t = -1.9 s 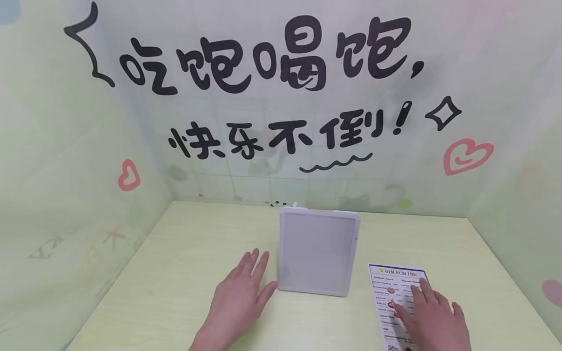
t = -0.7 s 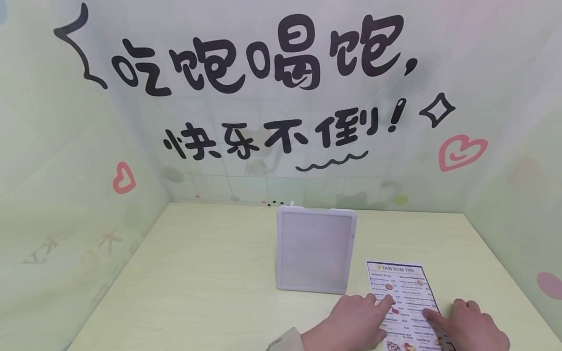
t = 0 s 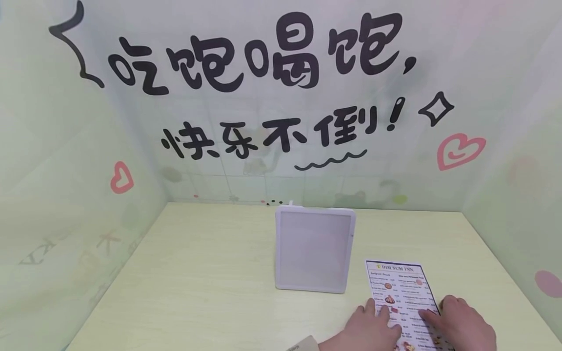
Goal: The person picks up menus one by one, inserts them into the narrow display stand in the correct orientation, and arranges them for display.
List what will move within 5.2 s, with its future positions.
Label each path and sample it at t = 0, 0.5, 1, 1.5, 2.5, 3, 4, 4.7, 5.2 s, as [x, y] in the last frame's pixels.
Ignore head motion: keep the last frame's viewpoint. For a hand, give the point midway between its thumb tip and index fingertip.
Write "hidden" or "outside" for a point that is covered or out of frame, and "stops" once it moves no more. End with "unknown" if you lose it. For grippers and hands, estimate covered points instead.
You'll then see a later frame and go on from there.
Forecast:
Dim Sum Inn paper menu: [403, 307] [402, 307] [406, 304] [408, 294] [390, 258] [362, 243] [344, 234] [353, 195] [356, 169]
left hand: [394, 343] [393, 344] [390, 344] [380, 309] [347, 281] [312, 264] [287, 240] [295, 207] [296, 191]
right hand: [422, 319] [418, 318] [425, 300] [422, 296] [400, 268] [365, 262] [347, 236] [354, 201] [362, 177]

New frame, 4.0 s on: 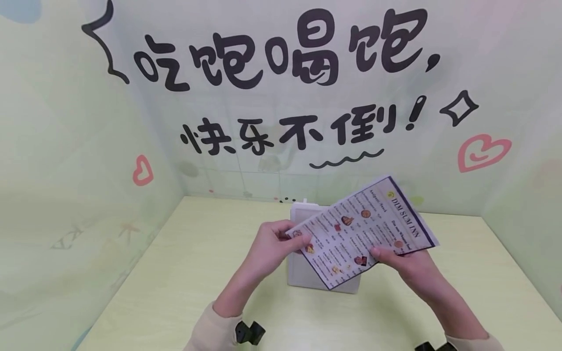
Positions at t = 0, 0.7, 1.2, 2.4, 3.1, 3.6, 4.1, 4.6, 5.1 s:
Dim Sum Inn paper menu: [360, 233] [370, 194] [374, 168] [360, 154] [357, 166] [359, 166] [356, 173] [344, 189] [336, 203]
left hand: [302, 236] [311, 205] [312, 189] [304, 176] [304, 194] [301, 192] [302, 194] [302, 185] [303, 181]
right hand: [363, 235] [371, 200] [380, 176] [369, 164] [368, 172] [368, 174] [366, 177] [357, 187] [349, 195]

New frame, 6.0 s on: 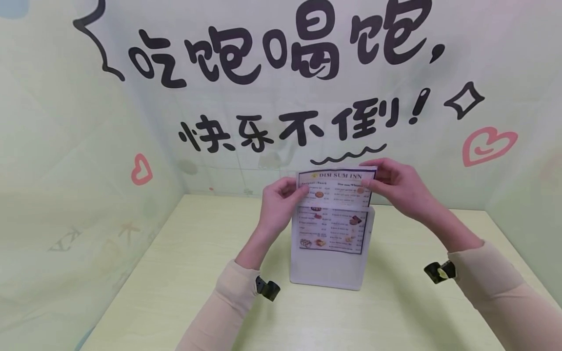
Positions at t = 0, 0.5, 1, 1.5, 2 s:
Dim Sum Inn paper menu: [334, 213] [333, 221] [332, 230] [333, 236] [332, 242]
left hand: [300, 186] [300, 193] [295, 187] [295, 191] [295, 199]
right hand: [352, 176] [353, 182] [349, 192] [349, 197] [349, 204]

